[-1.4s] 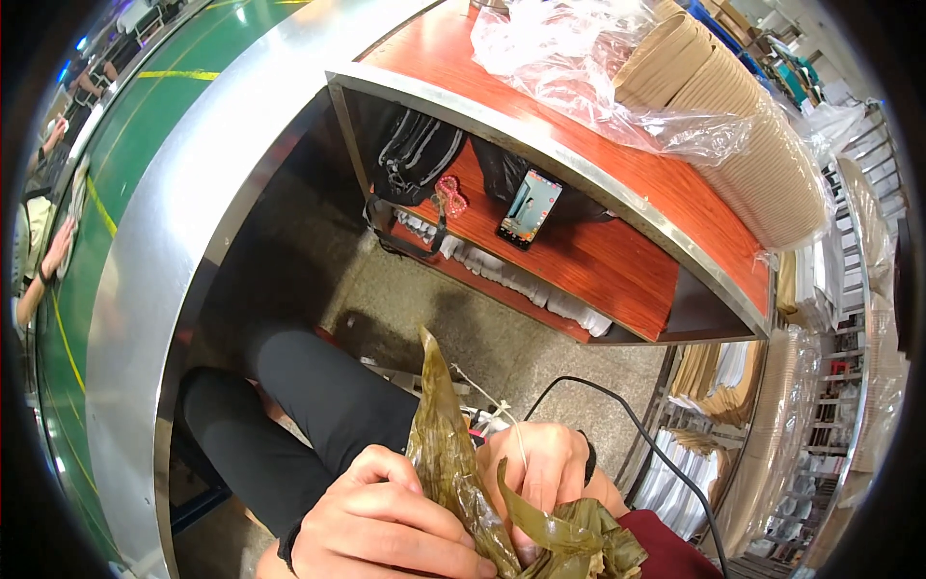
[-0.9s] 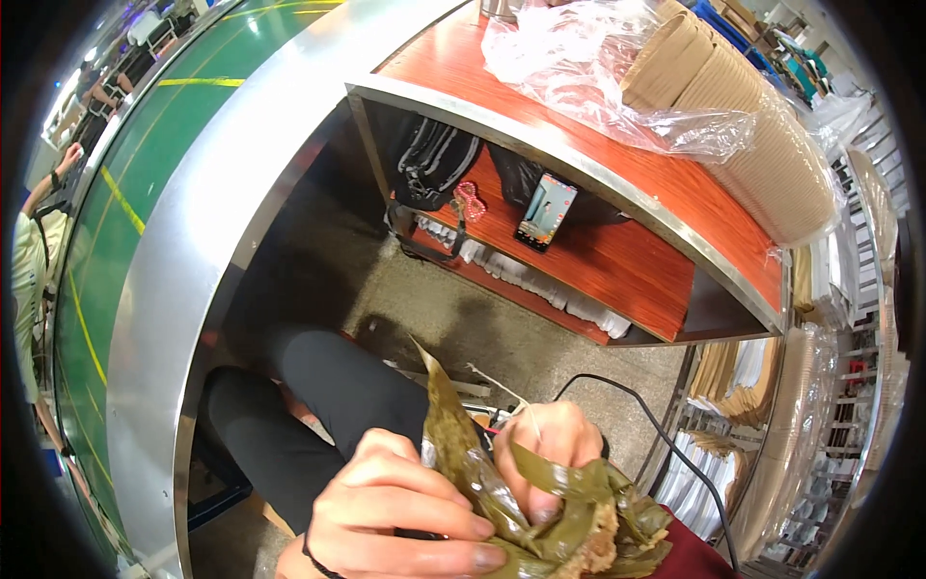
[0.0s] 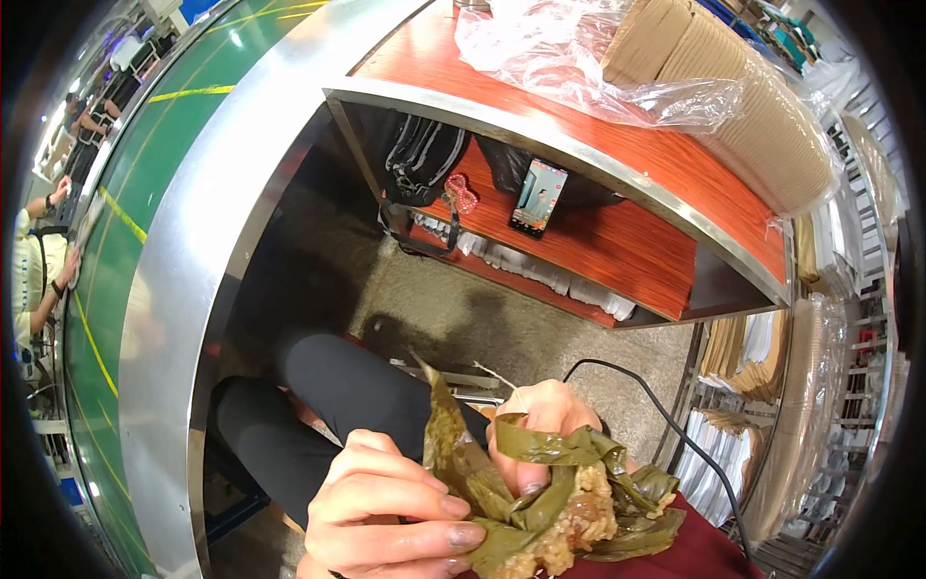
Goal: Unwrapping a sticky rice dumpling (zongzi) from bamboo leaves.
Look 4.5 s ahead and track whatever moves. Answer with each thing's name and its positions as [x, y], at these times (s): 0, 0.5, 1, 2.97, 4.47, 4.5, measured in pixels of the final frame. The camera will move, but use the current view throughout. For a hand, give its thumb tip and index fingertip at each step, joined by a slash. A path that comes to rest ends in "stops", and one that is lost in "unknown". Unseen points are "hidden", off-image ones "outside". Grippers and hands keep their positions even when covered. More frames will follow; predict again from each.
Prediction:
leaf-wrapped sticky rice dumpling: [547, 510] [532, 476] hidden [570, 419] [603, 536] [610, 534]
left hand: [498, 563]/[460, 536] [455, 509]/[429, 494] [441, 420]/[428, 379] [486, 460]/[500, 420] outside outside
right hand: [570, 489]/[525, 485] [551, 439]/[492, 440] unknown

